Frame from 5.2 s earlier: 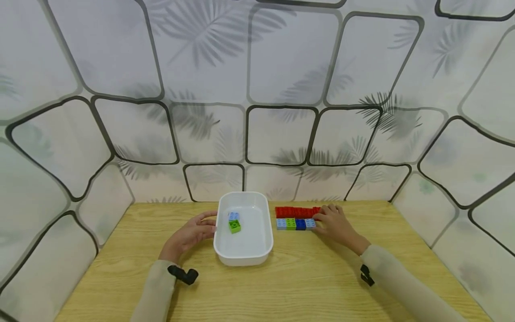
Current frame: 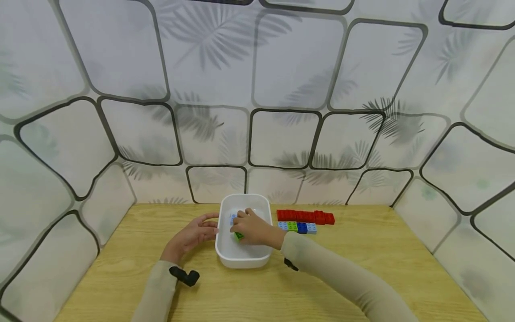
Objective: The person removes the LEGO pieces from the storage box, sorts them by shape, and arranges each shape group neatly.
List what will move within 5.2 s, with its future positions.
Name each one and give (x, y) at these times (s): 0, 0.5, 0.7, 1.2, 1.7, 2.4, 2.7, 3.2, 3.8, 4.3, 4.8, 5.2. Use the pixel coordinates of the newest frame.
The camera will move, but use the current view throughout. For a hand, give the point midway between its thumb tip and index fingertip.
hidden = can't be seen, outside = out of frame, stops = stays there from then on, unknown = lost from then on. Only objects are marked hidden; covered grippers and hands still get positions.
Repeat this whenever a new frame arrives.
lime green square LEGO brick: (239, 235) (239, 237) (241, 236) (249, 231) (262, 220) (288, 215) (304, 216) (321, 222) (324, 229) stops
right hand: (235, 236) (238, 237) (241, 234) (249, 231) (263, 222) (290, 216) (306, 217) (322, 222) (326, 229) stops

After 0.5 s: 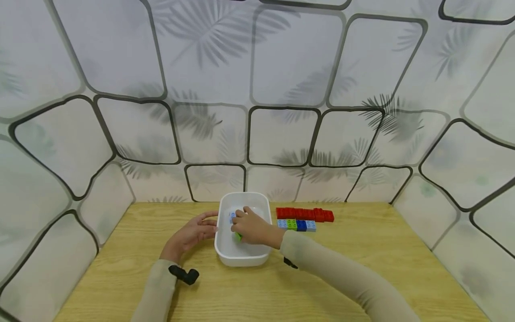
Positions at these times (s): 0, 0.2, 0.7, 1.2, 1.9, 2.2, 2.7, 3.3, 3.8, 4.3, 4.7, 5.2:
lime green square LEGO brick: (238, 235) (240, 234) (248, 229) (262, 218) (287, 213) (303, 214) (320, 220) (324, 227) stops
right hand: (238, 235) (241, 233) (248, 229) (262, 220) (289, 214) (305, 215) (322, 220) (325, 226) stops

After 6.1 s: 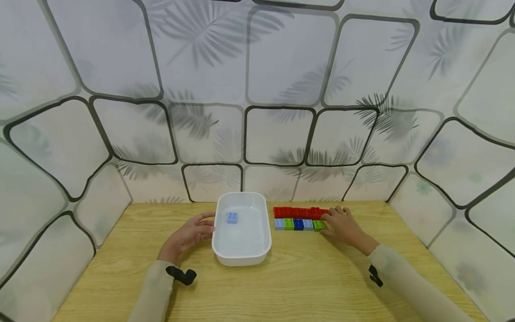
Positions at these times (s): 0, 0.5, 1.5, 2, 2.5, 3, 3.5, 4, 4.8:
right hand: (321, 227) (319, 225) (283, 210) (255, 208) (241, 211) (235, 217) (231, 219) (230, 221) (236, 226)

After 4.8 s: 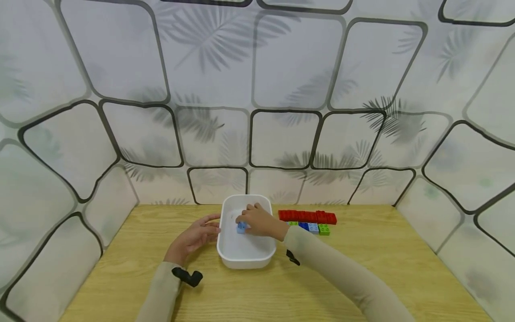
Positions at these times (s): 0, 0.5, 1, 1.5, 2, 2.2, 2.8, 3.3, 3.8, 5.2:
light blue square LEGO brick: (242, 227) (250, 221) (269, 215) (298, 212) (326, 216) (332, 219) (338, 225) (337, 229) stops
right hand: (240, 228) (248, 224) (268, 216) (297, 212) (324, 215) (330, 217) (336, 225) (334, 229) stops

